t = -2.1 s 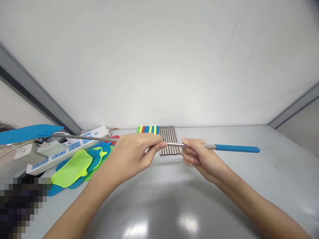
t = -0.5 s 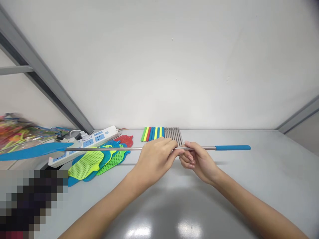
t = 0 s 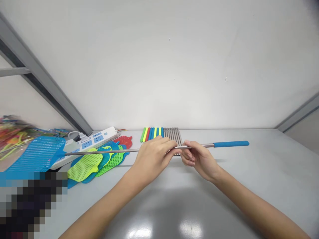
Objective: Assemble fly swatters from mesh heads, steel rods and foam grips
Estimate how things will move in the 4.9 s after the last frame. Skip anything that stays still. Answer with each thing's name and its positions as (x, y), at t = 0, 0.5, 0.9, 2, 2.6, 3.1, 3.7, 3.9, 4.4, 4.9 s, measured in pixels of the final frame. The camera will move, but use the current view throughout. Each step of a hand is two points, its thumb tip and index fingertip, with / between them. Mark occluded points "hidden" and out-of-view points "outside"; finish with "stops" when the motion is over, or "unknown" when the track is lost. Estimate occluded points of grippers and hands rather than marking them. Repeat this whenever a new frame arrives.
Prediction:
blue fly swatter with steel rod and blue foam grip: (132, 150) (130, 146) (130, 146) (134, 140) (135, 139) (134, 140) (128, 142) (128, 142) (128, 141) (126, 139)
left hand: (180, 150)/(175, 153) (178, 151)/(174, 151) (177, 151)/(169, 155) (165, 143)/(149, 149) (157, 142)/(142, 145) (168, 146)/(161, 150) (178, 148)/(173, 150) (178, 148)/(172, 150) (174, 146)/(168, 151) (172, 143)/(163, 148)
right hand: (186, 141)/(196, 158) (185, 143)/(194, 160) (183, 145)/(191, 160) (189, 140)/(201, 148) (189, 138)/(199, 146) (188, 140)/(197, 150) (188, 137)/(193, 154) (187, 137)/(192, 154) (185, 140)/(194, 150) (188, 138)/(198, 146)

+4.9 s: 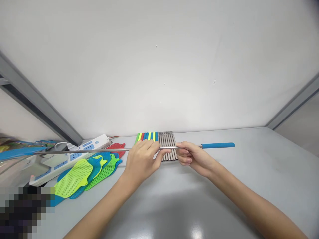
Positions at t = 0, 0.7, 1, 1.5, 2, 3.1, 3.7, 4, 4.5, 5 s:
blue fly swatter with steel rod and blue foam grip: (114, 150) (113, 148) (113, 149) (113, 150) (114, 151) (110, 162) (119, 159) (117, 153) (113, 149) (118, 149)
left hand: (163, 150)/(155, 156) (158, 150)/(146, 153) (162, 148)/(152, 151) (163, 149)/(154, 151) (163, 151)/(154, 151) (170, 162)/(155, 166) (165, 160)/(147, 163) (160, 153)/(144, 157) (154, 150)/(138, 155) (152, 149)/(135, 155)
right hand: (179, 144)/(189, 152) (183, 143)/(195, 152) (183, 140)/(194, 151) (181, 140)/(191, 152) (185, 137)/(194, 151) (179, 151)/(196, 171) (189, 148)/(207, 165) (191, 143)/(208, 158) (192, 140)/(209, 155) (200, 137)/(216, 152)

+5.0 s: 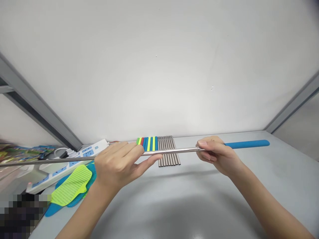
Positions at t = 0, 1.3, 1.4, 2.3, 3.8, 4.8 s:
blue fly swatter with steel rod and blue foam grip: (120, 155) (125, 151) (125, 150) (127, 150) (207, 141) (199, 140)
left hand: (153, 155)/(135, 161) (133, 146)/(126, 156) (131, 146)/(124, 156) (123, 148)/(120, 150) (156, 150)/(158, 145) (156, 149)/(158, 146)
right hand: (199, 143)/(215, 158) (210, 140)/(226, 150) (211, 140)/(228, 149) (219, 138)/(232, 148) (187, 146)/(181, 143) (202, 133)/(202, 139)

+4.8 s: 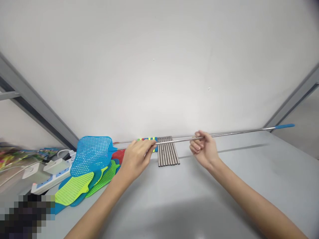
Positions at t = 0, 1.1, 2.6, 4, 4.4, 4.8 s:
blue fly swatter with steel rod and blue foam grip: (197, 139) (218, 154) (225, 154) (221, 181) (220, 178) (220, 178)
left hand: (155, 148)/(157, 145) (164, 156)/(168, 152) (154, 173)/(152, 182) (154, 193)/(153, 199) (154, 191)/(154, 193) (150, 187)/(149, 192)
right hand: (200, 132)/(200, 138) (179, 147)/(175, 153) (183, 159)/(183, 181) (178, 179)/(182, 207) (179, 178)/(189, 192) (188, 177)/(191, 190)

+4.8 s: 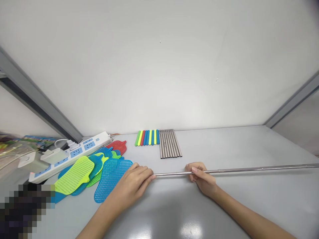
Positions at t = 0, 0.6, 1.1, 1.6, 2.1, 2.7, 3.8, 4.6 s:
blue fly swatter with steel rod and blue foam grip: (224, 171) (217, 172) (216, 172) (215, 173) (218, 175) (223, 157) (235, 155) (240, 150)
left hand: (154, 178)/(152, 182) (149, 177)/(147, 183) (150, 179)/(147, 187) (155, 183)/(153, 191) (159, 188)/(165, 185) (160, 182)/(165, 178) (159, 181)/(152, 157) (162, 184)/(162, 162)
right hand: (192, 169)/(194, 181) (184, 169)/(192, 186) (185, 166)/(195, 188) (183, 169)/(193, 193) (180, 173)/(187, 200) (189, 159)/(196, 177) (201, 149)/(205, 166) (204, 148)/(210, 164)

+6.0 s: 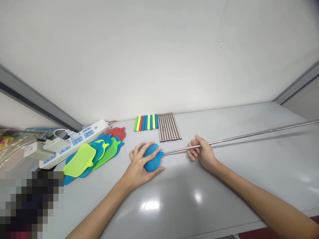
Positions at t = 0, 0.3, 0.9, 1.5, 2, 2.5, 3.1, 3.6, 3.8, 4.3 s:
blue fly swatter with steel rod and blue foam grip: (242, 137) (241, 138) (240, 135) (235, 130) (239, 129) (238, 134) (239, 135) stops
left hand: (162, 168)/(162, 150) (160, 166)/(161, 150) (148, 150)/(144, 136) (150, 151)/(156, 148) (151, 153)/(157, 148) (151, 153)/(156, 149) stops
right hand: (196, 135)/(201, 151) (192, 137)/(195, 153) (191, 135)/(195, 149) (196, 133)/(198, 146) (195, 134)/(199, 149) (191, 138)/(196, 153) (189, 140)/(193, 156) (190, 139)/(191, 155) (189, 139)/(190, 154) (189, 141)/(192, 160)

